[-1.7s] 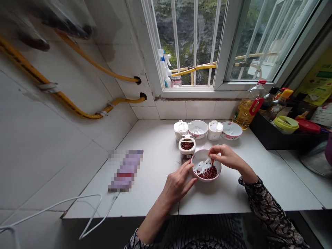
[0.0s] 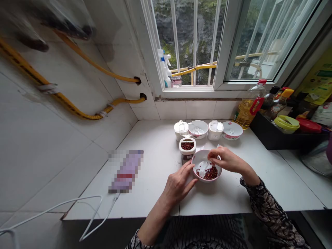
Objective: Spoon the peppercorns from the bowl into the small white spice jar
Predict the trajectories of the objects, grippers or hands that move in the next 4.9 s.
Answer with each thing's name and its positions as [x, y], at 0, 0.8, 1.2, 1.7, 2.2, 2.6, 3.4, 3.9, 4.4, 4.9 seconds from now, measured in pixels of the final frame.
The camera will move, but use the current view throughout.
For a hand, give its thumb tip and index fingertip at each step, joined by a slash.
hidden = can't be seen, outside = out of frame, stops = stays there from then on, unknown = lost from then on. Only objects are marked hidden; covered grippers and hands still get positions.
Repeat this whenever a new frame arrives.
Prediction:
small white plastic spoon: [206, 164] [204, 159] [204, 164] [206, 170] [207, 161] [205, 154] [202, 142] [209, 166] [208, 161] [205, 148]
left hand: [194, 178]/[195, 165] [194, 177]/[195, 165] [196, 178]/[196, 172] stops
right hand: [209, 158]/[209, 163] [209, 151]/[207, 155] [208, 154]/[205, 158] [211, 159]/[207, 164] [213, 153]/[211, 154] [212, 147]/[212, 148] [214, 139]/[211, 140] [212, 157]/[209, 162] [214, 152]/[212, 154] [212, 142]/[211, 142]

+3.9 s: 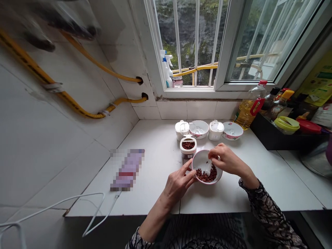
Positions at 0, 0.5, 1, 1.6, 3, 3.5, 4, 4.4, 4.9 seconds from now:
small white plastic spoon: [210, 165] [208, 160] [205, 148] [199, 140] [205, 150] [196, 140] [206, 159] [205, 161] [206, 151]
right hand: [213, 157]/[209, 162] [215, 152]/[212, 154] [213, 141]/[212, 142] [209, 139]/[205, 141] [211, 144]/[211, 145] [204, 142]/[200, 144] [210, 154]/[207, 157] [211, 152]/[209, 154] [213, 144]/[212, 145]

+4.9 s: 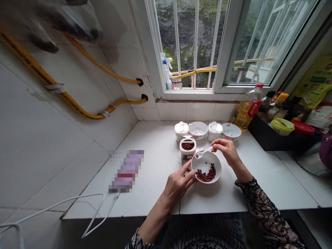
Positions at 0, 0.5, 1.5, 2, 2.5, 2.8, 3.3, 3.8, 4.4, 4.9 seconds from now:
small white plastic spoon: [205, 151] [198, 142] [206, 159] [205, 155] [197, 139] [199, 140] [204, 167] [206, 161] [202, 140] [205, 150]
right hand: [212, 145]/[211, 146] [208, 142]/[204, 144] [211, 151]/[210, 152] [212, 147]/[211, 148] [205, 139]/[203, 140] [209, 139]/[206, 142] [210, 159]/[206, 164] [212, 154]/[210, 155] [211, 138]/[209, 138] [212, 144]/[210, 146]

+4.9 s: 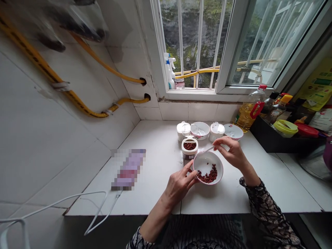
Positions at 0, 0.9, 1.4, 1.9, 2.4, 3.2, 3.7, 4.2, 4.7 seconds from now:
small white plastic spoon: [207, 151] [207, 163] [206, 150] [199, 144] [212, 155] [210, 164] [209, 162] [206, 150] [196, 142]
right hand: [214, 144]/[212, 146] [212, 156]/[211, 157] [214, 145]/[213, 146] [207, 145]/[203, 147] [217, 149]/[215, 153] [217, 154]/[214, 158] [214, 153]/[214, 155] [213, 145]/[213, 145] [203, 144]/[199, 146]

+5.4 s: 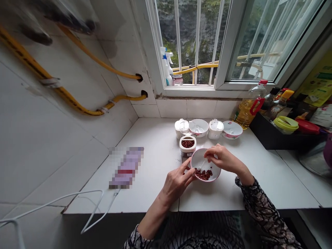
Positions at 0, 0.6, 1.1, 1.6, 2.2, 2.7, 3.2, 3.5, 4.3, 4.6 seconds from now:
small white plastic spoon: [203, 163] [204, 160] [202, 140] [206, 148] [207, 162] [201, 163] [205, 158] [205, 157] [201, 139] [209, 153]
right hand: [208, 155]/[204, 160] [210, 151]/[208, 154] [211, 137]/[209, 138] [214, 141]/[210, 142] [212, 153]/[208, 156] [207, 154]/[203, 159] [212, 150]/[209, 151] [211, 149]/[209, 150] [212, 139]/[207, 139] [216, 146]/[212, 148]

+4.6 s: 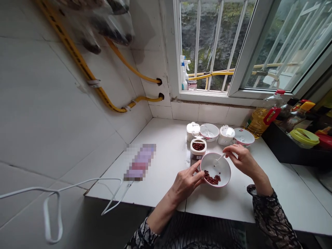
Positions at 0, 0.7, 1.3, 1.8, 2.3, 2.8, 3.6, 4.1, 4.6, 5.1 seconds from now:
small white plastic spoon: [219, 158] [216, 165] [214, 163] [215, 163] [214, 155] [205, 142] [212, 165] [216, 164] [214, 144] [215, 145]
right hand: [226, 151]/[222, 154] [223, 156]/[220, 158] [221, 157]/[216, 159] [222, 155]/[219, 157] [222, 148]/[220, 149] [213, 144]/[207, 145] [218, 160]/[213, 165] [222, 155]/[220, 156] [224, 141]/[221, 142] [226, 144]/[222, 144]

